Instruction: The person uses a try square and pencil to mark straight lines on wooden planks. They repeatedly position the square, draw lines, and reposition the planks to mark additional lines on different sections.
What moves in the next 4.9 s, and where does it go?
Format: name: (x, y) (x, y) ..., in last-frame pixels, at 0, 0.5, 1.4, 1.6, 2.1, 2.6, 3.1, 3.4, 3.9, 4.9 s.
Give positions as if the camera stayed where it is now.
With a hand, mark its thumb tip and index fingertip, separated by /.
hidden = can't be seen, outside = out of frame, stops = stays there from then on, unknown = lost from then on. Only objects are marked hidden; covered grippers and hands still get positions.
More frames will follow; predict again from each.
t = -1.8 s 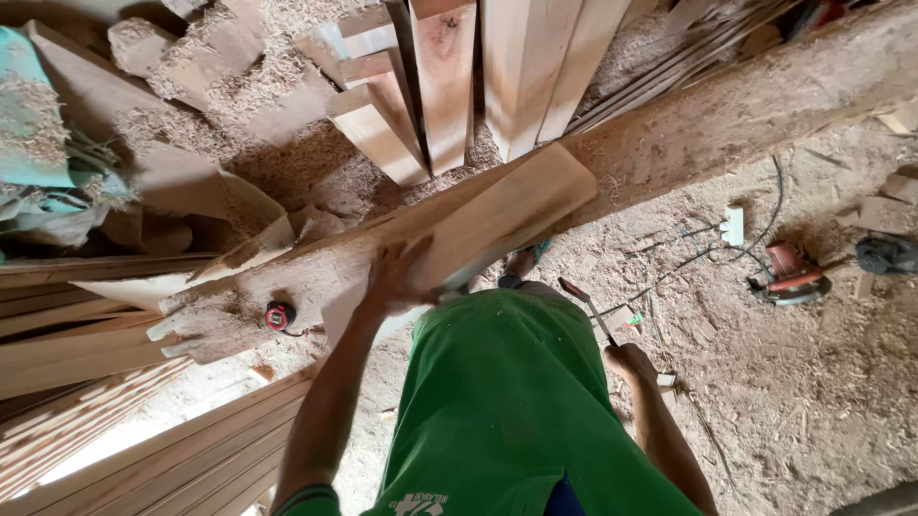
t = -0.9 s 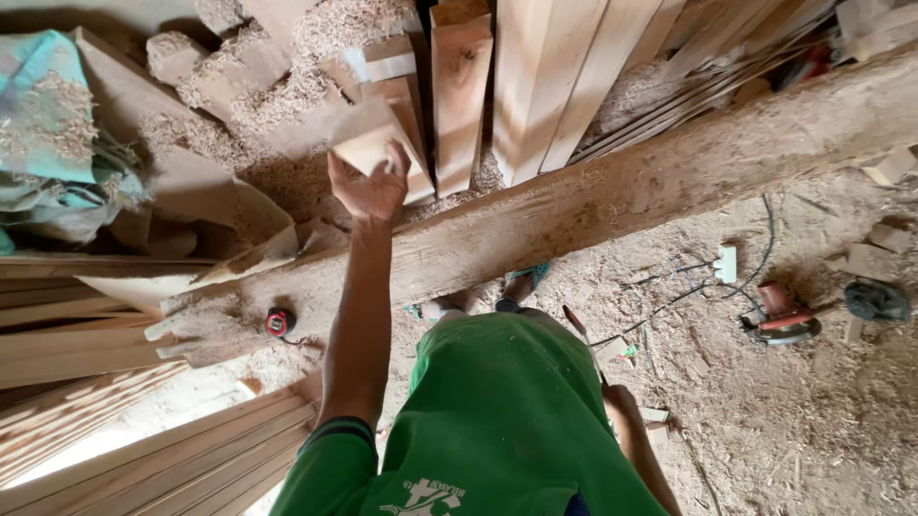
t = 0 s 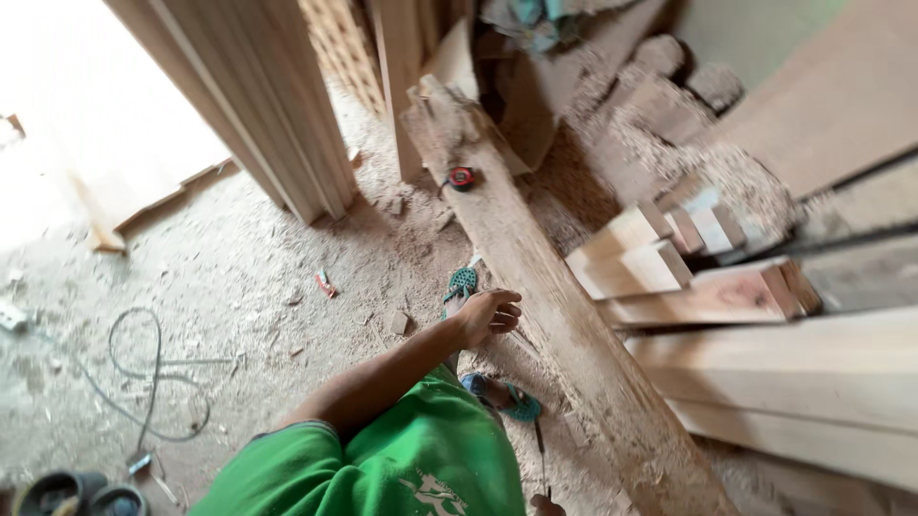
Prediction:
long pale wooden plank: (298, 107) (298, 107) (298, 107) (298, 107) (298, 107) (287, 77) (290, 72) (314, 117) (299, 91) (302, 235)
try square with orange handle: (541, 456) (487, 396) (393, 288) (398, 254) (446, 134) (455, 145) (460, 147) (443, 139) (459, 191) (410, 214)
black pencil: hidden hidden hidden hidden hidden (466, 185) (460, 187) (444, 178) (448, 229) (425, 274)
left hand: (511, 298)/(518, 301) (469, 325)/(475, 330) (322, 297)/(333, 296) (311, 287)/(320, 287) (316, 184)/(329, 186) outside (251, 6)/outside (290, 61)/(261, 23) (298, 66)/(240, 5) (262, 176)/(277, 166)
right hand: (528, 462)/(530, 477) (486, 396)/(500, 404) (387, 338)/(408, 331) (387, 306)/(407, 303) (430, 183)/(447, 185) (440, 191)/(456, 196) (431, 185)/(444, 198) (417, 180)/(435, 178) (422, 229)/(433, 240) (415, 271)/(422, 281)

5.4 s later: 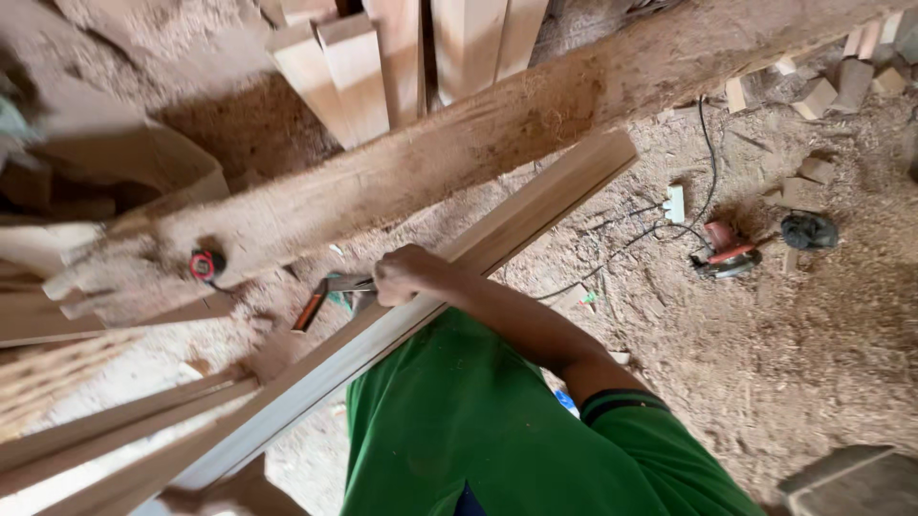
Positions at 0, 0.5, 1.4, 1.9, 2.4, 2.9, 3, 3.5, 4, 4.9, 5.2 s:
long pale wooden plank: (366, 337) (453, 195) (506, 116) (506, 116) (506, 116) (506, 116) (506, 116) (511, 105) (484, 137) (482, 154) (482, 154)
try square with orange handle: (337, 287) (363, 165) (488, 185) (350, 271) (294, 270) (452, 180) (511, 159) (584, 129) (578, 129) (532, 135) (621, 129)
black pencil: hidden hidden (539, 250) (415, 269) (343, 284) (530, 202) (578, 183) (651, 173) (635, 174) (672, 96) (754, 83)
left hand: (185, 462)/(201, 422) (237, 317)/(259, 290) (408, 212)/(428, 224) (287, 269)/(295, 261) (254, 242)/(285, 267) (397, 151)/(439, 189) (450, 132)/(494, 174) (526, 138)/(522, 68) (518, 140)/(508, 92) (499, 117)/(493, 114) (577, 117)/(571, 119)
right hand: (396, 290)/(405, 287) (430, 207)/(430, 186) (511, 253)/(528, 245) (415, 285)/(416, 267) (356, 292)/(354, 274) (535, 213)/(529, 194) (589, 193)/(587, 182) (649, 190)/(651, 172) (638, 193)/(638, 171) (628, 112)/(632, 84) (736, 85)/(727, 79)

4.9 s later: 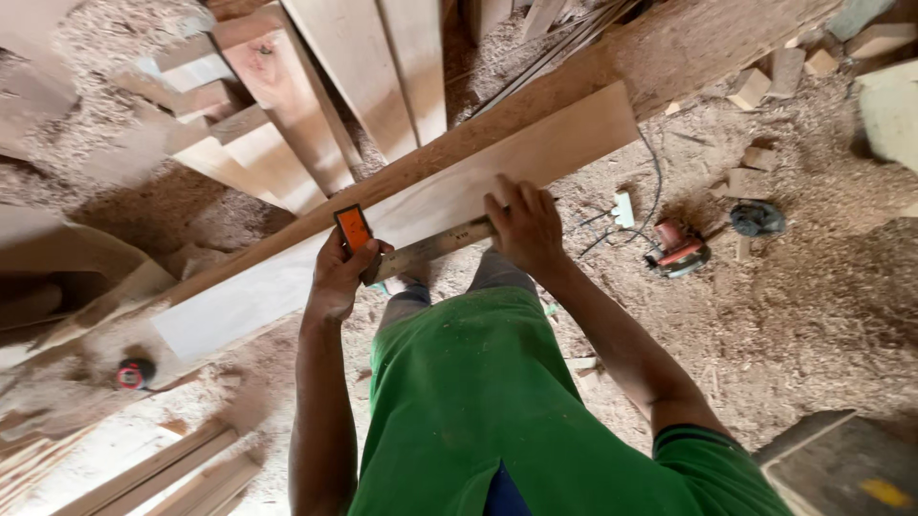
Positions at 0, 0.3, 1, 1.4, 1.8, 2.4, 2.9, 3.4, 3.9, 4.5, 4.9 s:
try square with orange handle: (406, 254) (506, 218) (542, 169) (548, 168) (542, 170) (539, 171) (537, 173) (518, 184) (528, 178) (515, 186) (517, 186)
black pencil: (534, 205) (631, 158) (663, 129) (666, 112) (672, 93) (657, 101) (660, 95) (652, 147) (649, 149) (637, 120) (616, 114)
left hand: (373, 240)/(370, 233) (460, 214)/(457, 213) (516, 180)/(474, 175) (517, 180)/(479, 181) (517, 179)/(482, 182) (517, 180)/(481, 182) (512, 183)/(478, 186) (492, 193)/(460, 197) stops
right hand: (498, 219)/(494, 198) (613, 162)/(607, 154) (639, 126)/(638, 117) (653, 114)/(642, 120) (647, 104)/(640, 114) (630, 112)/(623, 122) (636, 103)/(626, 114) (631, 141)/(631, 131) (625, 142)/(624, 134) (612, 123)/(601, 126) (594, 126)/(590, 133)

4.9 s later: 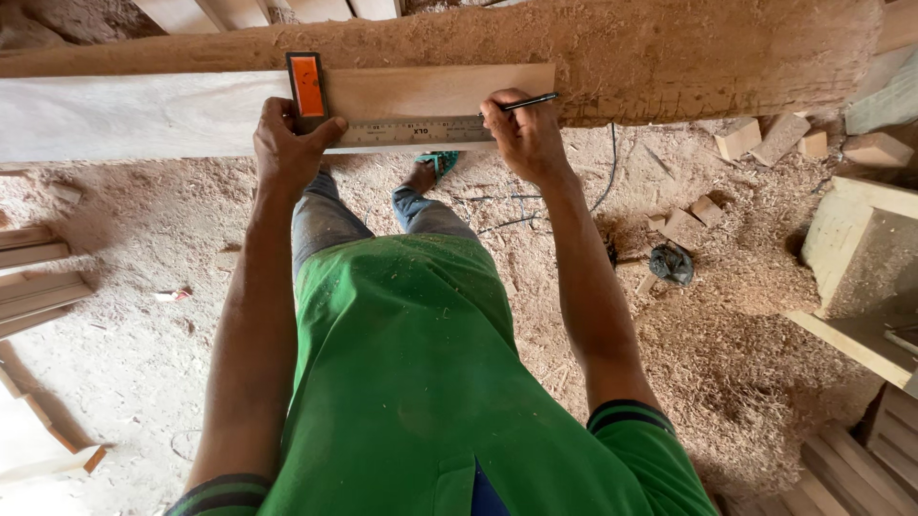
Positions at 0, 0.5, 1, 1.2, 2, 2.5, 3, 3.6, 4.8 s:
black pencil: (524, 103) (522, 106) (534, 106) (531, 107) (533, 113) (533, 112) (549, 99) (532, 160) (533, 159)
right hand: (490, 105)/(488, 111) (489, 109)/(489, 110) (500, 102)/(494, 110) (500, 105)/(493, 112) (499, 107)/(497, 110) (498, 104)/(495, 109) (518, 93)/(508, 101) (510, 132)/(518, 125) (505, 135)/(516, 132)

